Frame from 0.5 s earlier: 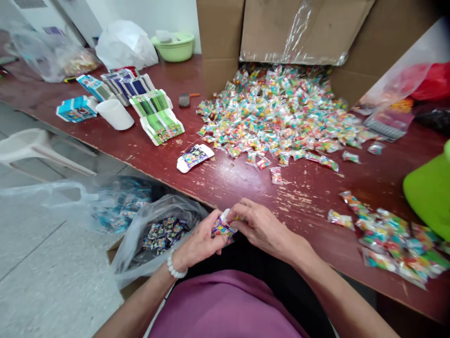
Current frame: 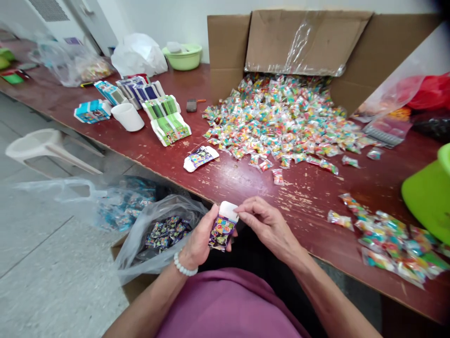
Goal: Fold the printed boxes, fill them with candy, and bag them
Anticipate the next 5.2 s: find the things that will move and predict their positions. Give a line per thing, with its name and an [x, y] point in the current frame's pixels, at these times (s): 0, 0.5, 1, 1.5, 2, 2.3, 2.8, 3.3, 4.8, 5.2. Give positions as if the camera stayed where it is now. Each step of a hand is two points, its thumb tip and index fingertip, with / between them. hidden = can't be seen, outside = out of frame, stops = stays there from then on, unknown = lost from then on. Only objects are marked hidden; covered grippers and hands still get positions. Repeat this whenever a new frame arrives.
purple printed candy box: [222, 231] [225, 239] [224, 239] [215, 237] hidden hidden hidden hidden hidden hidden
purple printed candy box: [201, 157] [201, 157] [201, 157] [201, 157] [200, 158] [202, 156] [237, 206] [237, 218] [239, 231] [233, 231]
left hand: [217, 206]/[234, 219] [223, 211]/[235, 219] [220, 207]/[241, 213] [215, 214]/[223, 211] [197, 167]/[187, 153] [202, 164]/[194, 153] [236, 217]/[231, 199] [248, 241]/[248, 235] [241, 221]/[232, 198] [229, 203]/[244, 202]
right hand: [240, 214]/[236, 216] [235, 221]/[232, 222] [231, 220]/[234, 227] [224, 242]/[222, 225] [247, 211]/[247, 207] [249, 210]/[249, 207] [251, 199]/[250, 196] [244, 211]/[240, 197] [245, 209]/[246, 210] [241, 212]/[241, 213]

